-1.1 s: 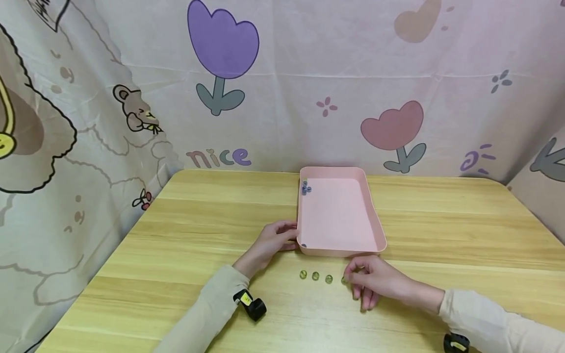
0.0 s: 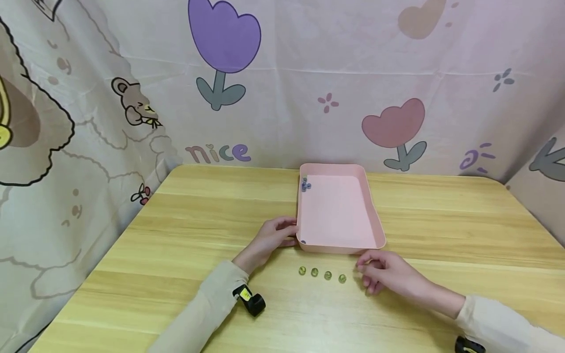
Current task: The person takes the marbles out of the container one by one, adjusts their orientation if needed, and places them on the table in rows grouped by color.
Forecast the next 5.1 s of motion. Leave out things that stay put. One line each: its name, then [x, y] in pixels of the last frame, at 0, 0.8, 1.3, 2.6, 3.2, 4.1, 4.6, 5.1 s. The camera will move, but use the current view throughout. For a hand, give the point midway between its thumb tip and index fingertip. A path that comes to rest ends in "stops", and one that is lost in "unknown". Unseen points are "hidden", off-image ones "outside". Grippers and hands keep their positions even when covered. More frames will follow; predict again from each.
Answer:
right hand: [354, 273] [355, 243] [345, 221] [326, 172] [318, 171] [306, 176] stops

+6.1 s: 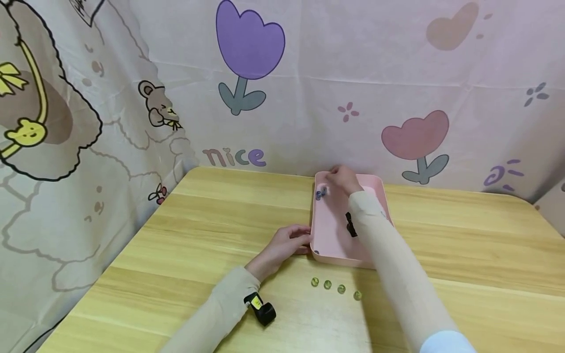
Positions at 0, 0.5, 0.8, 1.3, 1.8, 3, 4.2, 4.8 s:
yellow glass marble: [328, 176] [329, 174] [331, 170] [332, 172] [338, 173] [339, 180] [346, 208] [361, 221]
right hand: [324, 177] [325, 174] [327, 170] [327, 173] [333, 175] [334, 181] [342, 212] [358, 225]

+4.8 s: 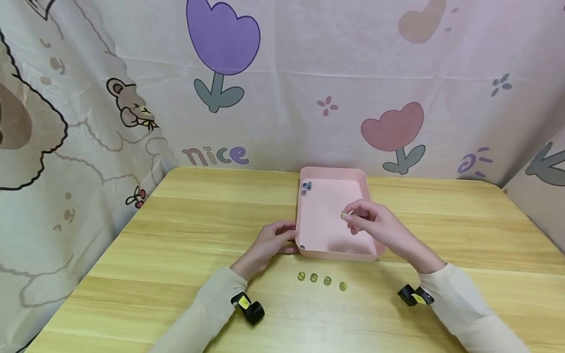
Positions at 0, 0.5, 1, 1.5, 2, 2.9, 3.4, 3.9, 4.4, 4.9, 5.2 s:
yellow glass marble: [343, 215] [352, 230] [357, 244] [353, 260] [351, 262] [359, 272] [357, 282] [358, 285] stops
right hand: [340, 219] [350, 235] [354, 248] [351, 265] [349, 266] [357, 279] [356, 288] stops

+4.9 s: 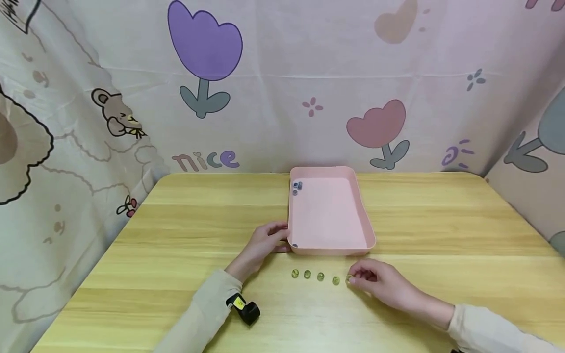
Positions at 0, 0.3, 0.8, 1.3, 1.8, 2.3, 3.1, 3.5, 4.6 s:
right hand: [344, 283] [345, 284] [345, 284] [345, 282] [352, 282] [355, 281] [361, 239] [331, 227] [291, 244]

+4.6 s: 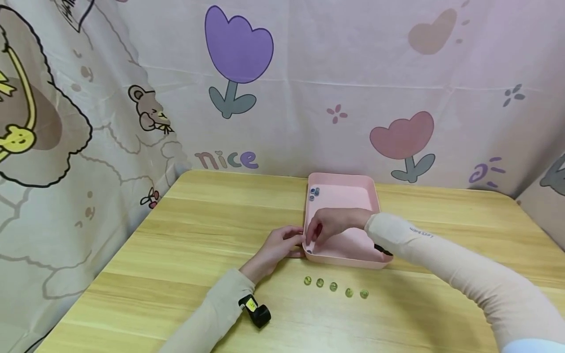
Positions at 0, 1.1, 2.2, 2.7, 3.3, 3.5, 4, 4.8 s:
blue glass marble: [309, 251] [309, 247] [324, 205] [339, 199] [346, 221] [345, 223] [338, 233] [335, 245]
right hand: [307, 249] [306, 253] [319, 208] [336, 205] [345, 225] [343, 227] [336, 236] [332, 248]

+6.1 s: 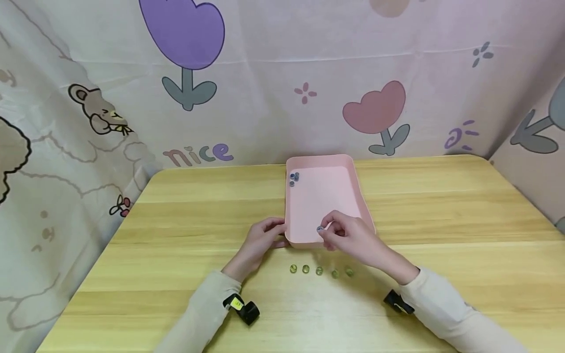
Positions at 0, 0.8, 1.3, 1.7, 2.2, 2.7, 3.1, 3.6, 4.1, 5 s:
blue glass marble: [320, 229] [306, 253] [300, 269] [299, 286] [293, 289] stops
right hand: [316, 235] [300, 259] [294, 275] [292, 292] [286, 294] [284, 295] [283, 296] [283, 297] [290, 300] [305, 269]

